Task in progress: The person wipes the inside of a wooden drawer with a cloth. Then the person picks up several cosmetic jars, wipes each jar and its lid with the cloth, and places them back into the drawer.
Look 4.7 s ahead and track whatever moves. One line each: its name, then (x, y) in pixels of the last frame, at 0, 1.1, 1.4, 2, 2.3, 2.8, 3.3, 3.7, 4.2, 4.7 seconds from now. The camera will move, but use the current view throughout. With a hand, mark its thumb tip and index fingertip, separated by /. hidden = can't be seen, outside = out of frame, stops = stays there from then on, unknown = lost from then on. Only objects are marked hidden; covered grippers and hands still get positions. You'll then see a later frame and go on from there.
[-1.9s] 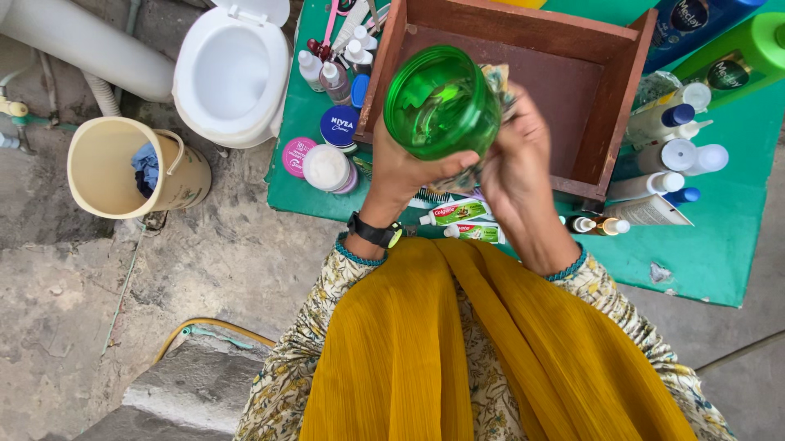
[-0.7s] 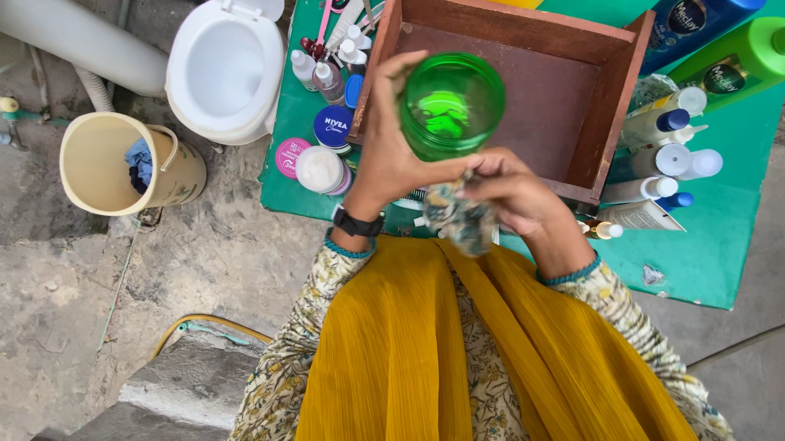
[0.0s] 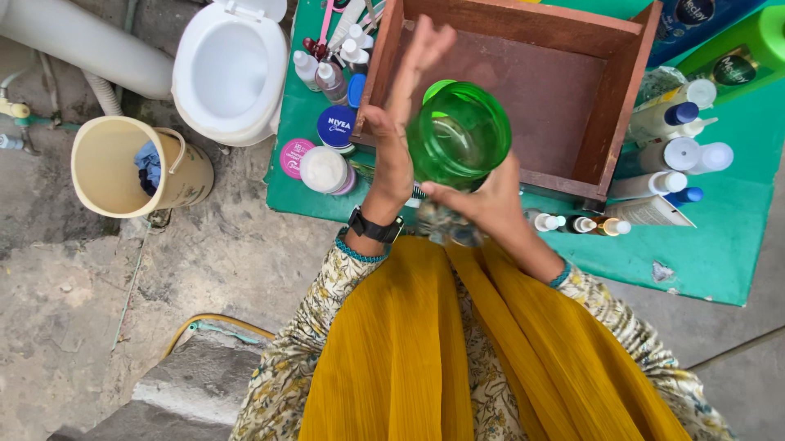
translucent green jar: (459, 135) (451, 146) (443, 156) (452, 138) (537, 72) (525, 63) (514, 81) (505, 87) stops
bright green jar lid: (438, 92) (438, 92) (438, 92) (438, 92) (438, 92) (438, 92) (478, 88) (479, 45) hidden hidden
patterned cloth rag: (446, 223) (451, 222) (451, 224) (452, 227) (507, 164) (507, 147) (507, 155) (521, 151) (534, 99) (500, 121)
left hand: (359, 124)/(405, 29) (378, 93)/(438, 83) (397, 100)/(446, 99) (388, 98)/(445, 83) (450, 115)/(442, 90) (442, 135)/(441, 84) (448, 105)/(457, 82) (445, 108)/(448, 44) (440, 119)/(420, 14) (442, 176)/(406, 52)
right hand: (434, 175)/(463, 118) (430, 201)/(458, 112) (434, 197)/(458, 105) (428, 193)/(456, 124) (488, 125)/(529, 88) (489, 114)/(537, 70) (489, 137)/(529, 92) (509, 121)/(534, 98) (545, 75)/(543, 59) (530, 96)/(527, 81)

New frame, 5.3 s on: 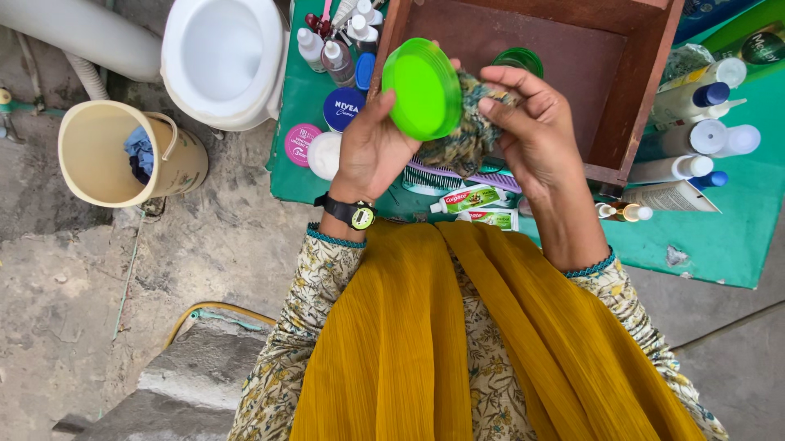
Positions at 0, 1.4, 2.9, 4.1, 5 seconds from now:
bright green jar lid: (421, 89) (435, 117) (412, 109) (430, 123) (421, 121)
patterned cloth rag: (472, 125) (477, 87) (477, 92) (468, 93) (410, 186)
left hand: (401, 100)/(428, 42) (424, 79)/(449, 94) (402, 69)/(441, 69) (425, 71)/(442, 81) (385, 86)/(432, 66)
right hand: (489, 104)/(491, 73) (466, 90)/(475, 81) (477, 117)/(471, 100) (464, 128)/(457, 110) (424, 170)/(406, 144)

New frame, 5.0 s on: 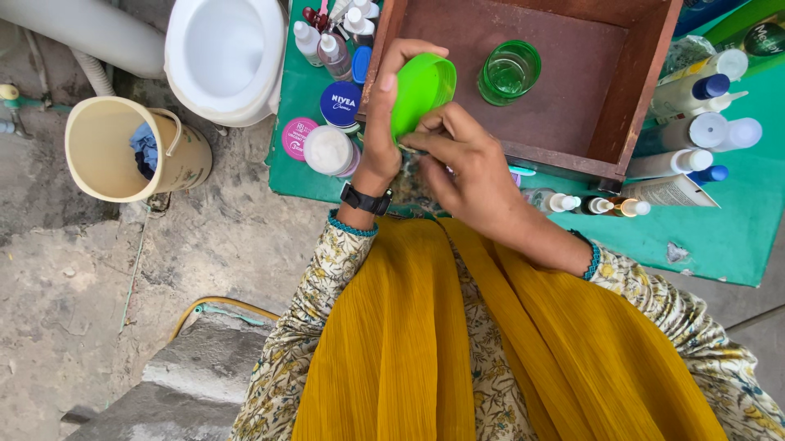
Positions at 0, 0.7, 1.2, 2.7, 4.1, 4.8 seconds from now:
patterned cloth rag: (412, 181) (470, 87) (447, 132) (429, 185) (433, 133) (450, 121)
left hand: (387, 80)/(434, 60) (378, 47)/(433, 49) (389, 65)/(437, 40) (350, 71)/(417, 72) (367, 104)/(440, 76) (365, 110)/(447, 72)
right hand: (426, 165)/(408, 139) (448, 153)/(430, 126) (455, 149)/(432, 119) (454, 159)/(435, 134) (436, 159)/(411, 128) (440, 167)/(413, 144)

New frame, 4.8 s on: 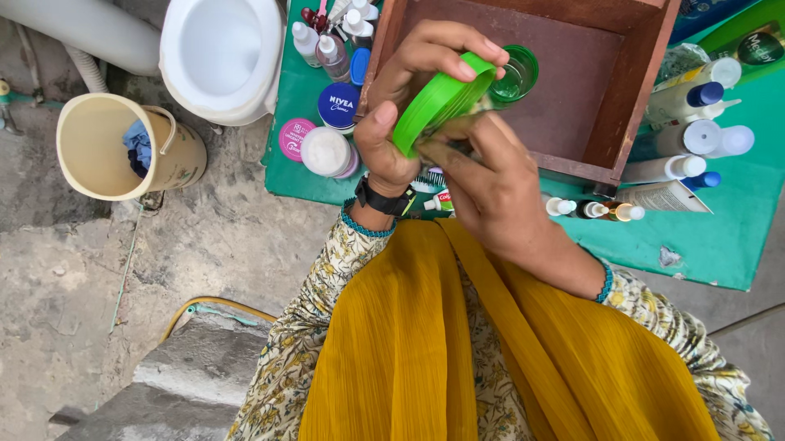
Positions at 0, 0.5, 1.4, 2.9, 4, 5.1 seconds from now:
bright green jar lid: (443, 103) (430, 93) (418, 85) (415, 90) (422, 92) (395, 85)
patterned cloth rag: (460, 123) (482, 84) (446, 126) (441, 194) (420, 192) (459, 152)
left hand: (379, 108)/(461, 72) (370, 98)/(447, 63) (359, 85)/(424, 51) (351, 87)/(421, 62) (376, 99)/(441, 62) (328, 77)/(385, 53)
right hand: (448, 168)/(422, 144) (475, 131)/(454, 106) (458, 125)/(436, 94) (462, 154)/(438, 131) (430, 156)/(409, 132) (485, 142)/(475, 133)

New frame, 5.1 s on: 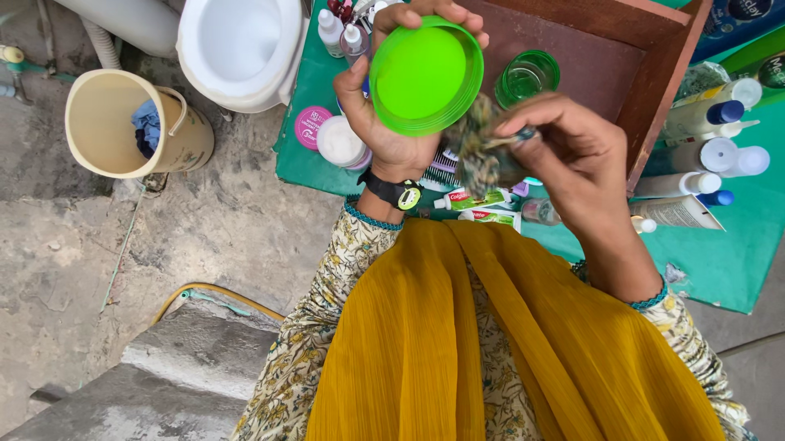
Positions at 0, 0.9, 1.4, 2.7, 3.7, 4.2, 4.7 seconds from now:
bright green jar lid: (426, 76) (447, 87) (468, 99) (459, 99) (458, 88) (463, 95) (469, 94)
patterned cloth rag: (483, 149) (502, 180) (483, 194) (451, 206) (458, 170) (502, 120) (465, 207)
left hand: (357, 63)/(418, 42) (387, 72)/(455, 54) (416, 99)/(491, 68) (412, 99)/(474, 71) (404, 87)/(467, 63) (413, 95)/(481, 67) (426, 100)/(497, 68)
right hand: (510, 141)/(502, 131) (524, 129)/(522, 135) (474, 160)/(479, 139) (451, 161)/(440, 138) (466, 161)/(447, 130) (486, 147)/(464, 120) (472, 161)/(455, 130)

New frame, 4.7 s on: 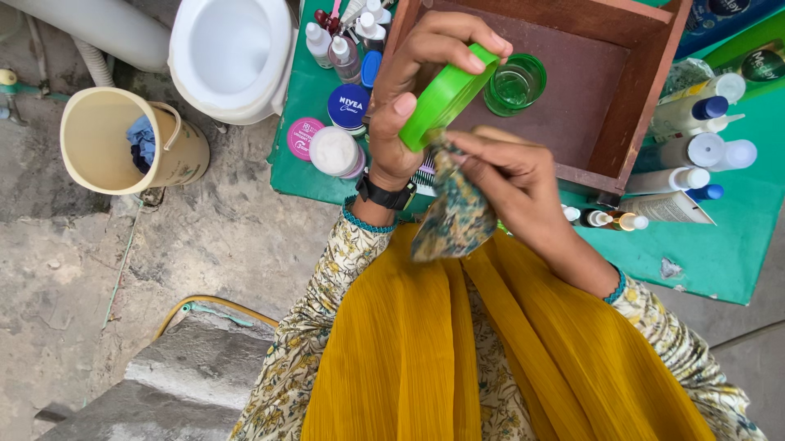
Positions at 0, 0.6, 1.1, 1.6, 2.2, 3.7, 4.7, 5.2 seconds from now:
translucent green jar: (515, 85) (515, 85) (515, 85) (515, 85) (532, 78) (516, 108) (489, 97) (522, 93)
bright green jar lid: (449, 97) (461, 83) (499, 43) (526, 70) (524, 49) (530, 64) (473, 37) (514, 43)
patterned cloth rag: (454, 208) (463, 213) (613, 133) (617, 143) (601, 140) (529, 186) (521, 188) (517, 189)
left hand: (407, 104)/(475, 71) (420, 71)/(476, 43) (525, 60)/(498, 5) (539, 100)/(524, 45) (553, 70)/(517, 8) (527, 61)/(553, 20) (491, 29)/(510, 15) (487, 66)/outside
right hand: (459, 162)/(440, 132) (467, 163)/(450, 139) (599, 96)/(628, 75) (595, 103)/(597, 78) (560, 127)/(622, 36) (542, 94)/(524, 67) (456, 128)/(512, 54) (589, 41)/(487, 78)

